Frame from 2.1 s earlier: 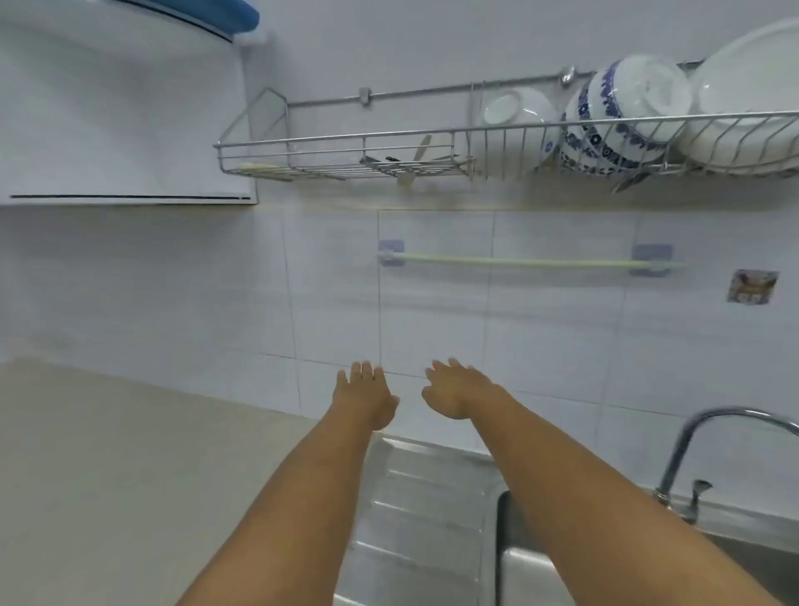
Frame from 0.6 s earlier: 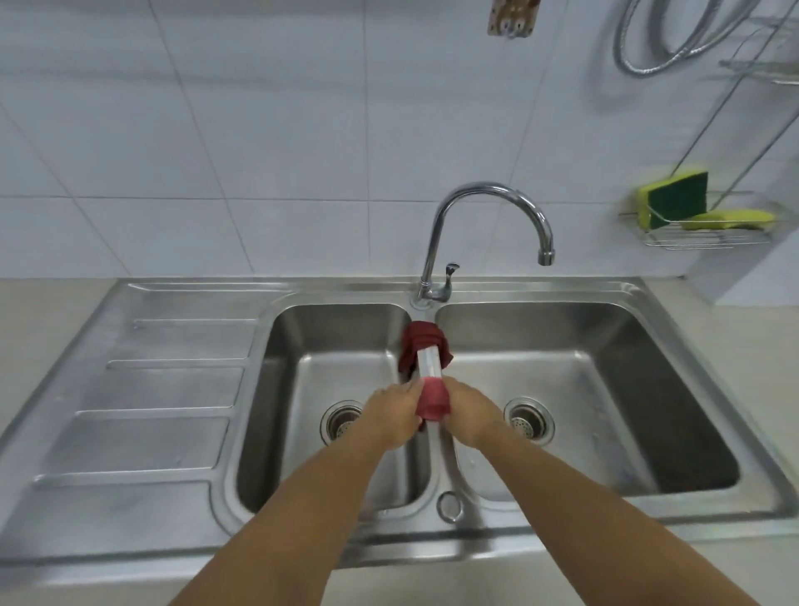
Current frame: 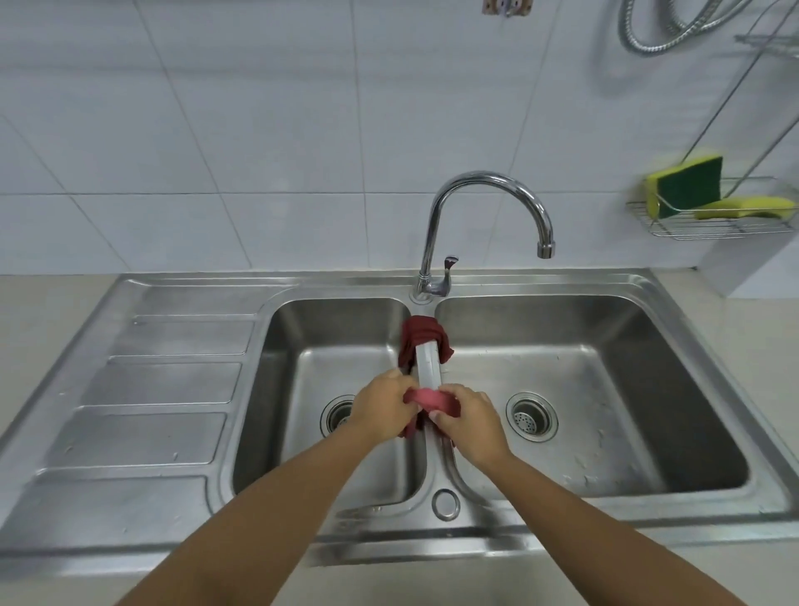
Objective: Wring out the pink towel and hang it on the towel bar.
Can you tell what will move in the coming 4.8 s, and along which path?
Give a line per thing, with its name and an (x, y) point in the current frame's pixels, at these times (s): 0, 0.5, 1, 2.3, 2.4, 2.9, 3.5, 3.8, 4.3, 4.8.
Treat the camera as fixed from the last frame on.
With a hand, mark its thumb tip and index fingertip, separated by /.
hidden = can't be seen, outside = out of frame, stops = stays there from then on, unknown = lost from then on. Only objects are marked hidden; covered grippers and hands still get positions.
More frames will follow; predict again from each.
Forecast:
pink towel: (431, 402) (376, 382) (349, 332) (300, 393) (302, 394) (307, 387) (300, 353) (289, 359) (311, 382) (310, 390)
left hand: (414, 401)/(416, 395) (366, 371)/(370, 365) (340, 318)/(341, 305) (305, 397)/(298, 375) (308, 399)/(298, 381) (306, 394)/(291, 404) (284, 360)/(288, 334) (293, 377)/(291, 338) (313, 394)/(293, 396) (309, 407)/(290, 415)
right hand: (431, 414)/(435, 392) (387, 383)/(392, 361) (330, 368)/(337, 345) (309, 420)/(318, 413) (312, 417)/(324, 412) (313, 383)/(331, 382) (308, 380)/(311, 371) (285, 390)/(294, 384) (329, 379)/(342, 387) (333, 388)/(342, 389)

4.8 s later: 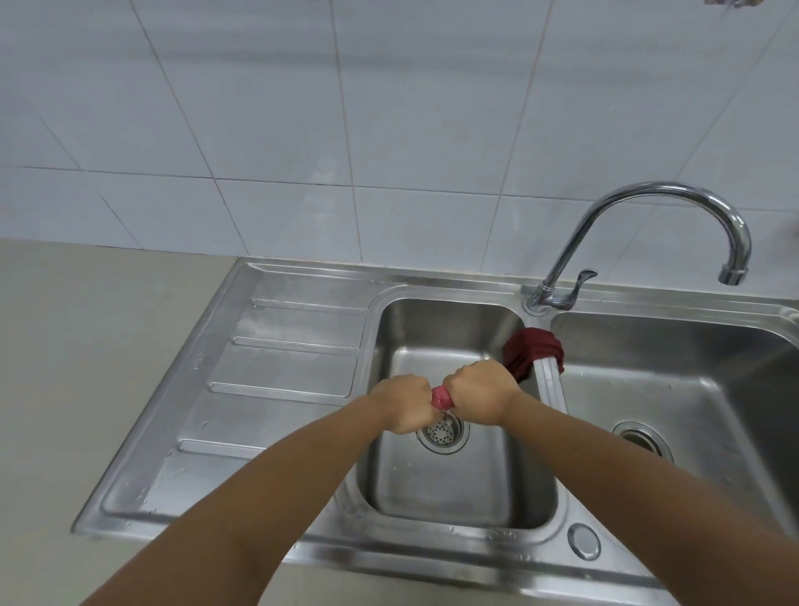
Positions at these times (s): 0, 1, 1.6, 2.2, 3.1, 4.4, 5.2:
pink towel: (441, 397) (441, 391) (450, 387) (435, 390) (463, 368) (465, 393) (495, 383)
left hand: (434, 415)/(415, 420) (431, 389)/(410, 401) (441, 395)/(435, 369) (439, 378)/(431, 362) (465, 349)/(457, 337) (431, 341)/(410, 315) (431, 325)/(415, 294)
right hand: (454, 397)/(462, 399) (466, 389)/(468, 397) (475, 390)/(465, 379) (455, 355)/(457, 371) (483, 337)/(473, 342) (516, 328)/(502, 339) (535, 326)/(551, 338)

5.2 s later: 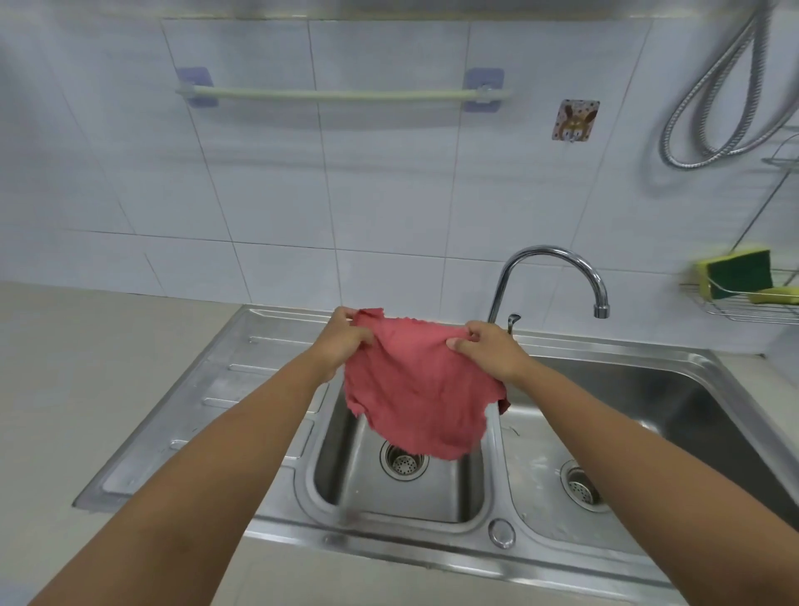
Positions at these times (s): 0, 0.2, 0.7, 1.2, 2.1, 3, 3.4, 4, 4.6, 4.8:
pink towel: (421, 385) (416, 400) (405, 384) (398, 386) (338, 381) (305, 351) (309, 280) (294, 276) (314, 159) (324, 145)
left hand: (373, 339)/(365, 318) (383, 355)/(378, 337) (366, 378)/(362, 369) (329, 343)/(337, 342) (242, 316)/(258, 314) (201, 292)/(224, 289) (203, 281)/(228, 278) (178, 210)/(192, 217) (240, 86)/(243, 82) (265, 82)/(263, 74)
right hand: (448, 340)/(462, 351) (452, 377)/(458, 375) (471, 330)/(458, 327) (464, 333)/(464, 336) (418, 305)/(419, 313) (384, 263)/(369, 259) (399, 246)/(379, 239) (369, 213)/(373, 210) (388, 55)/(390, 63) (389, 71)/(389, 81)

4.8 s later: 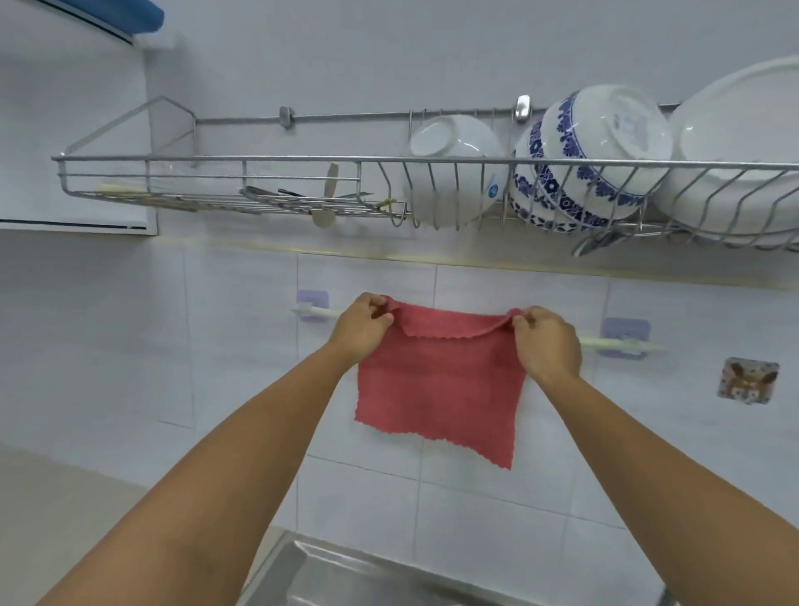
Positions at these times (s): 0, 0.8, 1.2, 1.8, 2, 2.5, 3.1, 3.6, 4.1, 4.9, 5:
pink towel: (441, 377) (444, 381) (445, 383) (440, 375) (437, 371) (432, 362) (423, 361) (401, 359) (396, 356) stops
left hand: (390, 314)/(386, 304) (392, 313)/(384, 320) (387, 317)/(377, 327) (388, 331)/(382, 317) (384, 323)/(372, 306) (378, 330)/(367, 311) (371, 335)/(351, 306) (349, 337)/(327, 308) (354, 323)/(325, 304) (347, 326)/(323, 302) (345, 330)/(323, 302)
right hand: (523, 315)/(518, 321) (506, 326)/(519, 341) (513, 326)/(518, 335) (493, 337)/(511, 333) (494, 325)/(507, 334) (491, 337)/(502, 327) (486, 343)/(495, 324) (465, 352)/(475, 329) (447, 349)/(461, 323) (446, 350)/(460, 321) (449, 359)/(462, 328)

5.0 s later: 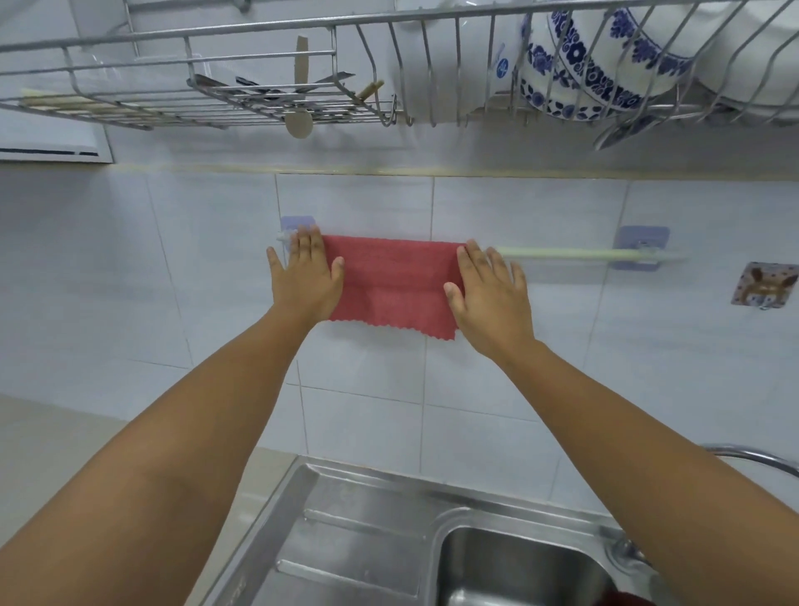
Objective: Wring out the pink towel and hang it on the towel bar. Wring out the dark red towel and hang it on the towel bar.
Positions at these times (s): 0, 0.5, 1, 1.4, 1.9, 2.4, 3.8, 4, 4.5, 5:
pink towel: (387, 284) (369, 274) stops
dark red towel: (622, 598) (622, 598) (622, 598) (622, 598) outside outside (519, 605) (517, 597) outside outside
left hand: (336, 258)/(309, 229) (421, 416)/(403, 381) (560, 587)/(537, 543) outside outside outside (505, 586)/(477, 570) (500, 585)/(475, 572) outside/(516, 578) outside
right hand: (451, 282)/(464, 249) (518, 454)/(522, 423) outside/(672, 603) outside outside outside outside outside outside outside

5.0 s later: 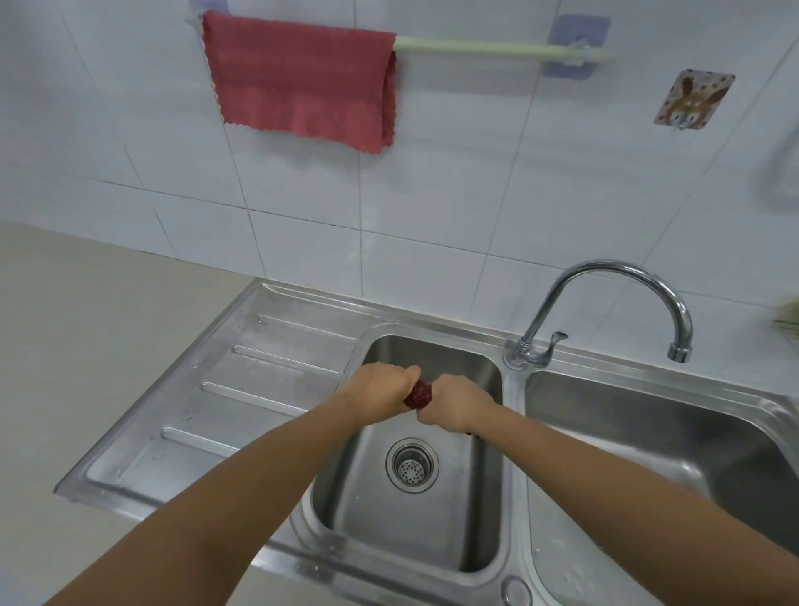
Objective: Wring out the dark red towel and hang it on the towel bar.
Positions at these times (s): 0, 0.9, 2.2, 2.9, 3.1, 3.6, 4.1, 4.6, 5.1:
dark red towel: (418, 395) (427, 382) (432, 407) (425, 390) (419, 383) (415, 385) (422, 421) (422, 371) (435, 394)
left hand: (414, 397)/(404, 383) (408, 380)/(404, 346) (421, 428)/(408, 424) (412, 398)/(395, 405) (406, 389)/(393, 382) (414, 400)/(414, 383) (446, 406)/(433, 373) (385, 357)/(376, 339) (435, 390)/(454, 365)
right hand: (422, 418)/(436, 416) (424, 410)/(437, 409) (447, 400)/(454, 407) (442, 390)/(454, 397) (431, 410)/(437, 390) (433, 376)/(433, 372) (456, 378)/(455, 355) (506, 338)/(493, 338) (477, 331)/(459, 327)

